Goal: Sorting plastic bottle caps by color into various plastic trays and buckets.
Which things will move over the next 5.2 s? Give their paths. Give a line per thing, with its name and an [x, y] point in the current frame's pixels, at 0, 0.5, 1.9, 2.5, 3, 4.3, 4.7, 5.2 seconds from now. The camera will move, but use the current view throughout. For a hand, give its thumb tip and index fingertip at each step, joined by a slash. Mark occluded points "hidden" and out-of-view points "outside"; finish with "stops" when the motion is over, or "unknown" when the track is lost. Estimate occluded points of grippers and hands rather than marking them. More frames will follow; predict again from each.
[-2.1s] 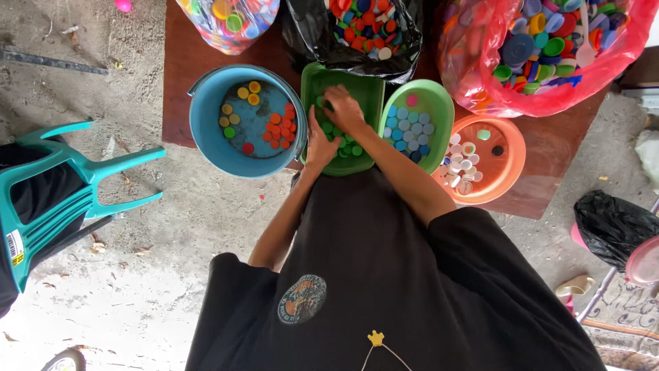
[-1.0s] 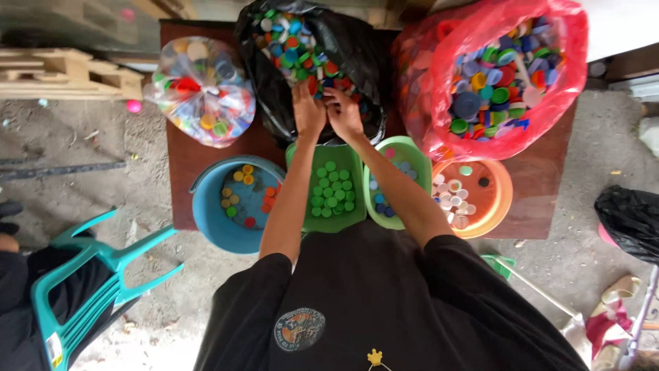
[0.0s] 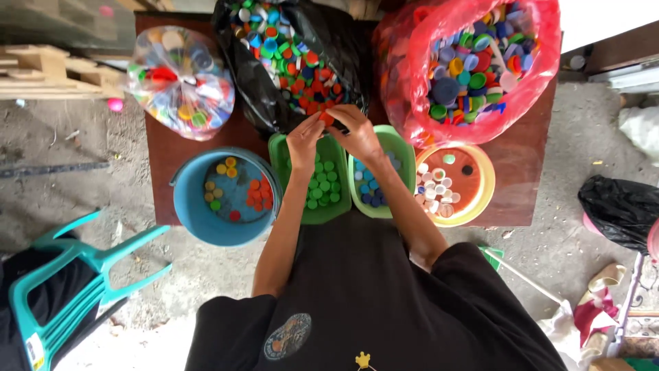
red-orange bottle cap: [326, 117] [330, 169] [285, 197] hidden hidden hidden hidden hidden
left hand: [321, 124]/[318, 112] [331, 182]/[322, 164] [283, 202]/[277, 189] [260, 222]/[261, 221] [237, 242]/[238, 238] [288, 207]/[277, 194] [327, 157]/[321, 139] [306, 88]/[302, 69]
right hand: [330, 128]/[329, 109] [331, 179]/[330, 160] [286, 206]/[279, 193] [253, 219]/[257, 220] [263, 221]/[262, 220] [291, 220]/[278, 202] [335, 166]/[337, 142] [328, 97]/[328, 74]

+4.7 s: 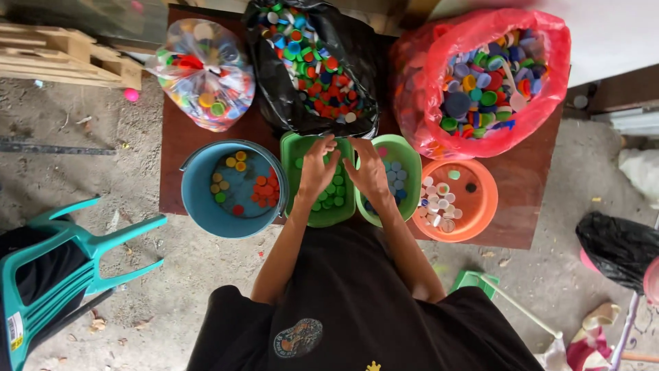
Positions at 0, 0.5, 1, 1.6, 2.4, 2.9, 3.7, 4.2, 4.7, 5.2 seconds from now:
red-orange bottle cap: hidden hidden hidden [336, 116] [333, 170] [328, 175] [320, 176] [323, 176] [285, 186] hidden
left hand: [338, 152]/[333, 135] [322, 90]/[320, 72] [329, 82]/[326, 69] [327, 121]/[335, 128] [328, 175]/[327, 162] [324, 178]/[323, 164] [312, 176]/[314, 166] [318, 176]/[320, 167] [283, 191]/[279, 181] [251, 201]/[253, 195]
right hand: [345, 160]/[350, 136] [342, 100]/[344, 78] [333, 83]/[332, 66] [338, 120]/[339, 103] [333, 181]/[336, 166] [331, 184]/[329, 171] [321, 186]/[321, 173] [329, 174]/[327, 170] [291, 188]/[285, 181] [262, 206]/[254, 209]

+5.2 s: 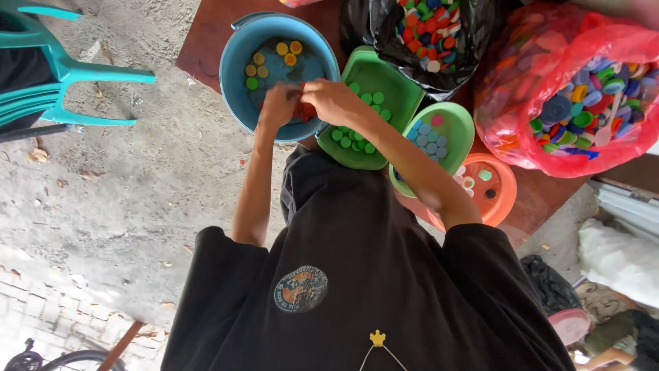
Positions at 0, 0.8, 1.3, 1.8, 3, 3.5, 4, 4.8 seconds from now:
red-orange bottle cap: hidden hidden hidden hidden [445, 92] [446, 107] stops
left hand: [297, 94]/[302, 88] [305, 97]/[312, 85] [411, 79]/[428, 63] [429, 27]/[440, 12] [435, 89]/[440, 83] [436, 101]/[442, 94] [431, 111]/[437, 100] [432, 111]/[438, 101]
right hand: [315, 105]/[305, 104] [323, 115]/[305, 99] [419, 96]/[427, 69] [447, 61]/[453, 41] [444, 100]/[465, 80] [443, 115]/[460, 104] [440, 125]/[454, 117] [445, 125]/[459, 114]

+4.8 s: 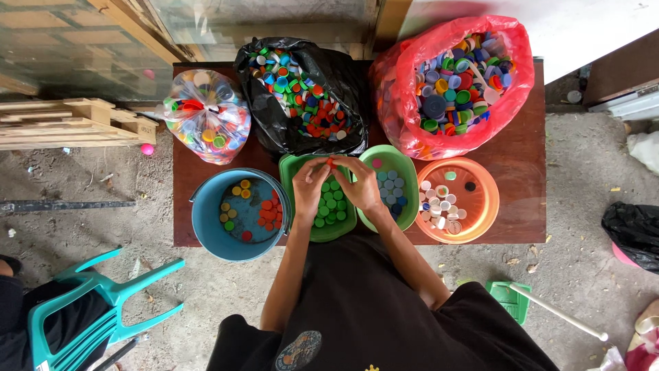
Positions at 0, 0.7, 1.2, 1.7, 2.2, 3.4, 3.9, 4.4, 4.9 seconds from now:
red-orange bottle cap: [331, 163] [325, 162] [328, 167] [322, 169] [328, 171] [302, 183] hidden hidden hidden
left hand: [327, 167]/[328, 158] [322, 168]/[321, 159] [327, 173]/[324, 163] [322, 173]/[318, 163] [325, 174]/[325, 168] [301, 188]/[300, 181] [247, 215]/[243, 208] [230, 197]/[238, 195] [225, 193]/[229, 189]
right hand: [334, 171]/[334, 160] [329, 173]/[328, 162] [330, 178]/[329, 162] [326, 181]/[325, 166] [330, 181]/[329, 169] [305, 191]/[301, 180] [257, 209]/[247, 207] [256, 198]/[252, 198] [243, 198]/[241, 193]

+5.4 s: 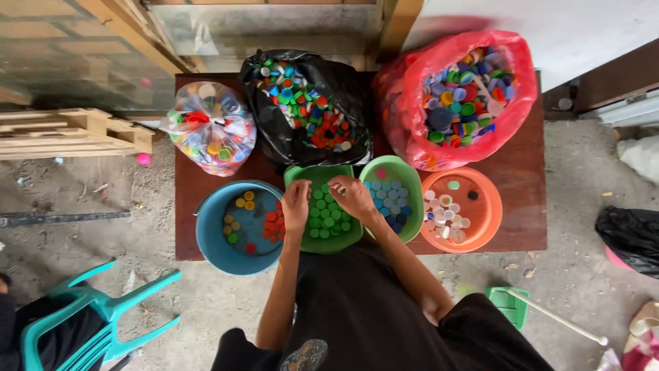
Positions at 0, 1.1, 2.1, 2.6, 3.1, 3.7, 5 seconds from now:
red-orange bottle cap: hidden [327, 123] [341, 138] [342, 157] [343, 158] [319, 162] hidden
left hand: [303, 181]/[307, 181] [324, 124]/[326, 115] [334, 142]/[334, 131] [336, 164]/[335, 150] [336, 167]/[334, 155] [312, 171]/[310, 160] [252, 213]/[252, 203]
right hand: [329, 188]/[329, 182] [330, 127]/[328, 117] [341, 148]/[349, 131] [340, 167]/[353, 149] [341, 168]/[355, 151] [318, 173]/[328, 156] [255, 209]/[252, 212]

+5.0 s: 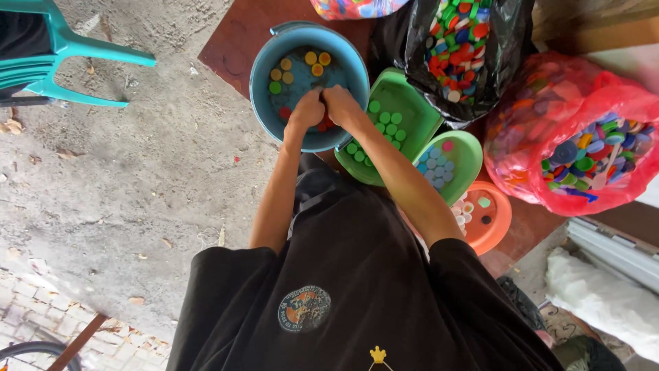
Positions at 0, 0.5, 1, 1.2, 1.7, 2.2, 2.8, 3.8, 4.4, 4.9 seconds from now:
red-orange bottle cap: hidden hidden hidden hidden [486, 92] [498, 98] [506, 119] hidden hidden hidden
left hand: [317, 101]/[324, 90] [332, 89]/[335, 83] [448, 119]/[452, 116] [476, 103]/[478, 102] [480, 95]/[491, 83] [497, 104]/[508, 91] [504, 128]/[528, 111] [407, 143]/[419, 125] [335, 122]/[337, 119] [331, 127]/[335, 118]
right hand: [329, 104]/[322, 102] [340, 104]/[337, 90] [448, 139]/[459, 126] [472, 132]/[484, 121] [486, 105]/[494, 90] [492, 107]/[502, 96] [509, 125]/[504, 112] [408, 131]/[405, 121] [349, 126]/[348, 119] [348, 120]/[347, 120]

